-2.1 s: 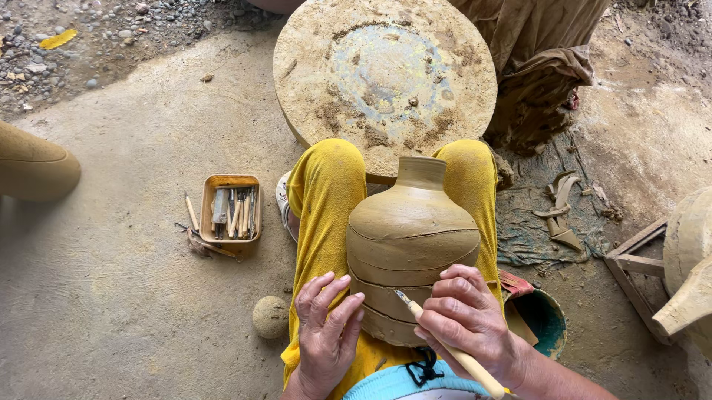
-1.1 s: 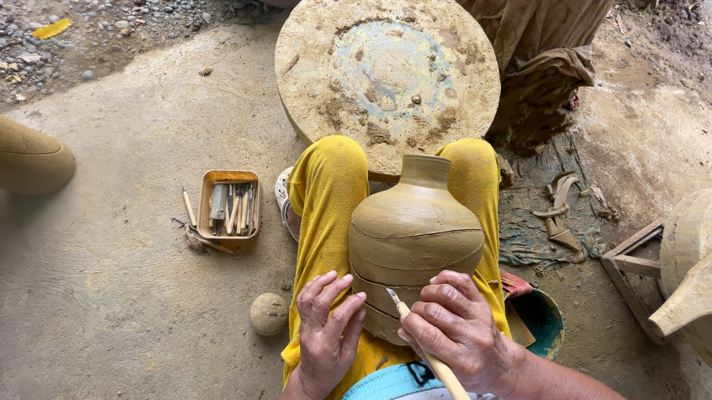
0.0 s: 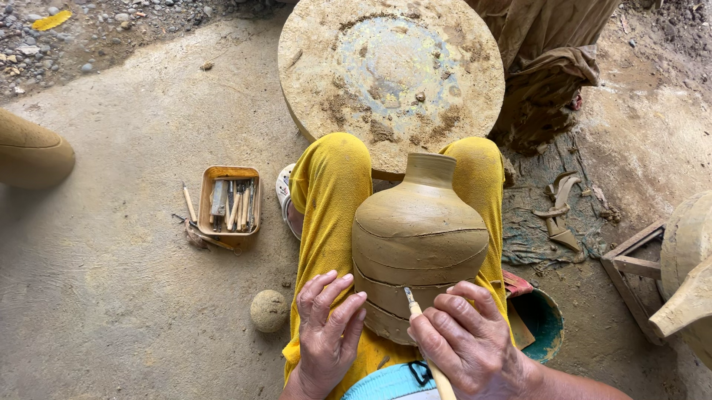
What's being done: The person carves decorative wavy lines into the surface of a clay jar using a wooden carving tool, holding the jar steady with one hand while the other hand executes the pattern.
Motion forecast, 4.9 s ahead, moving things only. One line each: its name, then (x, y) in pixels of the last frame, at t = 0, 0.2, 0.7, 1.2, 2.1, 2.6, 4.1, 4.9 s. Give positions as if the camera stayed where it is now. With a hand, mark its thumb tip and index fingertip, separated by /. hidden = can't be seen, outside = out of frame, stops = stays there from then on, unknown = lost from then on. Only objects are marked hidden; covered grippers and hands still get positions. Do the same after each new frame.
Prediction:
clay jar with carved lines: (419, 249) (418, 248) (417, 249) (414, 250) (415, 251) (417, 251) (420, 254) (428, 261)
wooden-handled carving tool: (431, 350) (435, 350) (450, 351) (464, 352) (467, 343) (463, 339) (504, 237) (512, 254)
left hand: (364, 310)/(362, 295) (364, 310)/(362, 295) (364, 310)/(364, 295) (367, 311)/(368, 296) (377, 322)/(370, 313) (376, 322)/(369, 311) (339, 294)/(339, 242) (372, 328)/(340, 250)
right hand: (413, 333)/(415, 316) (414, 331)/(421, 316) (427, 328)/(437, 316) (437, 335)/(447, 321) (425, 323)/(435, 311) (421, 321)/(432, 307) (502, 238)/(489, 207) (493, 246)/(492, 203)

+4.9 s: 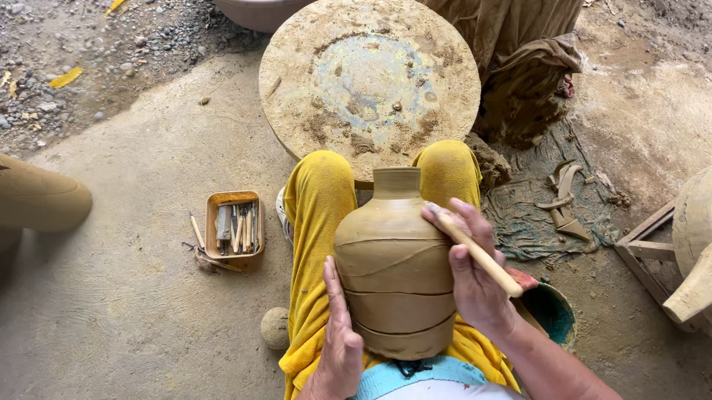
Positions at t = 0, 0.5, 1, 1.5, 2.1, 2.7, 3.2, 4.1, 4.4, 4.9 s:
clay jar with carved lines: (395, 264) (382, 263) (392, 263) (393, 297) (392, 305) (394, 306) (395, 305) (393, 310) (392, 310) (380, 307)
wooden-handled carving tool: (475, 250) (453, 353) (400, 358) (354, 247) (328, 254) (316, 256) (318, 255) (333, 254) (340, 251) (360, 249)
left hand: (349, 334)/(323, 262) (324, 311)/(325, 320) (397, 341)/(335, 267) (396, 342)/(332, 264) (395, 343)/(332, 266) stops
right hand: (454, 244)/(454, 202) (428, 342)/(430, 329) (386, 349)/(387, 333) (355, 281)/(373, 273) (337, 285)/(352, 270) (335, 277)/(348, 270) (337, 279)/(350, 270) (350, 277)/(368, 272) (350, 276)/(369, 265) (357, 276)/(380, 266)

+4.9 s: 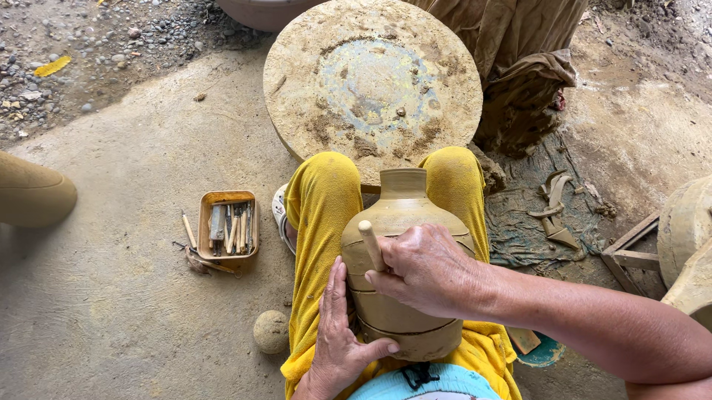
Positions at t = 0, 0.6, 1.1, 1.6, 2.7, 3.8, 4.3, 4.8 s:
clay jar with carved lines: (395, 309) (385, 296) (386, 285) (393, 269) (402, 267) stops
wooden-handled carving tool: (374, 250) (394, 250) (410, 251) (430, 249) (468, 261) (491, 288) (487, 332) (488, 315)
left hand: (401, 349)/(339, 265) (401, 350)/(337, 266) (402, 349)/(339, 264) (401, 348)/(339, 263) (399, 348)/(339, 263) (399, 349)/(335, 265) (390, 305)/(377, 269) (383, 295)/(365, 257)
right hand: (370, 277)/(393, 268) (383, 274)/(404, 273) (389, 273)/(412, 274) (402, 270)/(427, 276) (431, 274)/(440, 284) (457, 289)/(452, 287) (439, 319)/(450, 308) (441, 305)/(452, 294)

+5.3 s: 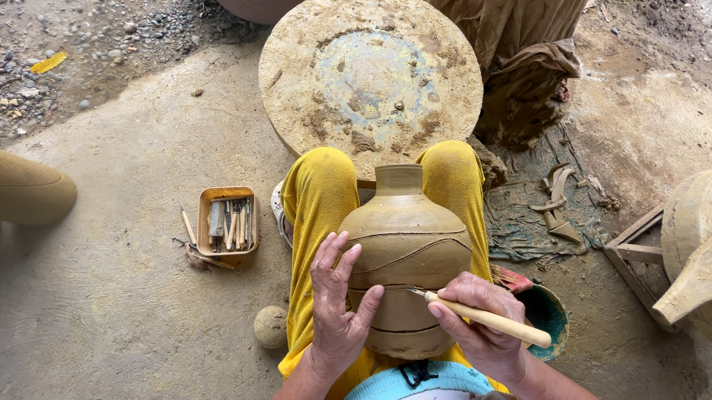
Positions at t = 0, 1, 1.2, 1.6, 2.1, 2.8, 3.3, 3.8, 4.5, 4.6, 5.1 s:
clay jar with carved lines: (404, 264) (403, 263) (403, 262) (403, 262) (403, 265) (404, 266) (399, 265) (413, 227) (403, 218) (406, 222) (402, 217)
wooden-handled carving tool: (482, 317) (468, 315) (466, 305) (462, 309) (469, 329) (494, 340) (500, 237) (521, 234) (508, 211) (511, 216) (508, 192)
left hand: (382, 287)/(357, 246) (365, 285)/(354, 254) (363, 285)/(353, 254) (364, 287)/(352, 256) (373, 297)/(363, 265) (371, 306)/(355, 269) (306, 288)/(301, 239) (340, 283)/(332, 208) (341, 318)/(333, 295) (323, 289)/(316, 274) (322, 235)/(324, 178)
right hand: (429, 303)/(439, 292) (420, 304)/(430, 296) (418, 299)/(427, 291) (415, 303)/(424, 295) (419, 315)/(428, 303) (439, 348)/(443, 323) (492, 231)/(471, 210) (518, 241)/(505, 200) (500, 209)/(482, 178) (504, 211)/(484, 181) (513, 188)/(489, 161)

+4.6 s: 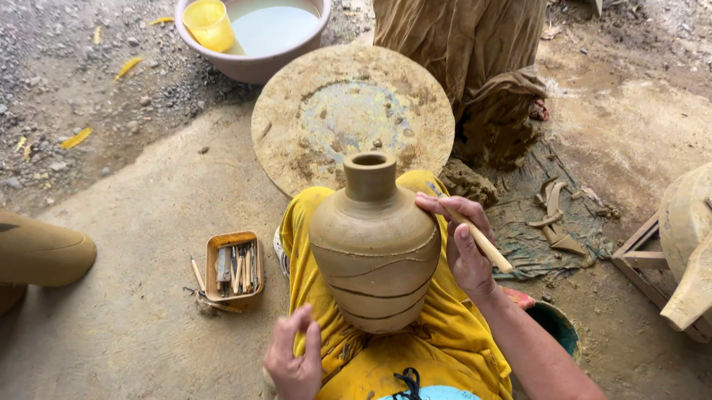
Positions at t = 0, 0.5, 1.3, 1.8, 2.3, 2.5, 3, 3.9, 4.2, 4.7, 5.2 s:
clay jar with carved lines: (375, 247) (372, 242) (382, 287) (378, 288) (377, 286) (376, 285) (384, 304) (386, 308) (387, 308) (385, 307) (383, 302)
wooden-handled carving tool: (473, 231) (470, 207) (476, 257) (425, 354) (483, 362) (443, 275) (323, 250) (312, 254) (315, 251) (324, 247) (329, 251)
left hand: (313, 319)/(306, 304) (291, 269)/(300, 212) (301, 311)/(293, 255) (399, 341)/(312, 283) (393, 378)/(324, 317) (393, 352)/(312, 276) (394, 347)/(320, 277) stops
right hand: (464, 228)/(445, 199) (473, 203)/(449, 180) (460, 246)/(454, 226) (404, 355)/(413, 343) (429, 367)/(426, 341) (401, 296)/(394, 289) (325, 289)/(346, 275) (323, 291)/(339, 277) (324, 287)/(341, 274) (327, 282)/(348, 274) (328, 283)/(350, 276)

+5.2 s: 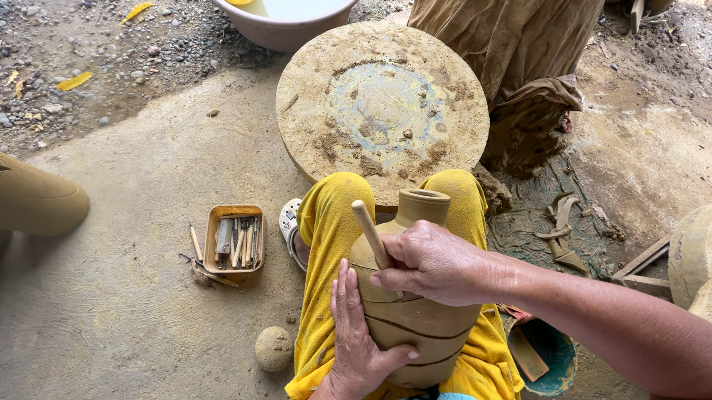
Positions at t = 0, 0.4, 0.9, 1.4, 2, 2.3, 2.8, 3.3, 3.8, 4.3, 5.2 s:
clay jar with carved lines: (415, 306) (414, 300) (413, 297) (414, 295) (414, 293) (413, 291) (414, 291) (413, 291) (415, 291) (414, 291) (424, 287)
wooden-handled carving tool: (376, 247) (387, 245) (395, 243) (404, 241) (415, 237) (424, 234) (435, 233) (449, 233) (466, 236) (480, 237) (521, 276)
left hand: (420, 353)/(351, 271) (420, 353)/(349, 271) (419, 354)/(348, 271) (419, 355)/(347, 271) (418, 356)/(346, 271) (417, 355)/(344, 272) (417, 358)/(344, 273) (416, 358)/(343, 273) (418, 358)/(343, 273) (415, 359)/(340, 274) (421, 314)/(416, 296)
right hand: (373, 279)/(394, 275) (382, 275)/(401, 273) (385, 275)/(400, 269) (393, 273)/(407, 271) (402, 269)/(415, 268) (409, 267)/(423, 265) (419, 265)/(430, 267) (431, 260)/(440, 266) (446, 260)/(449, 267) (460, 259)/(458, 266) (481, 293)/(472, 290)

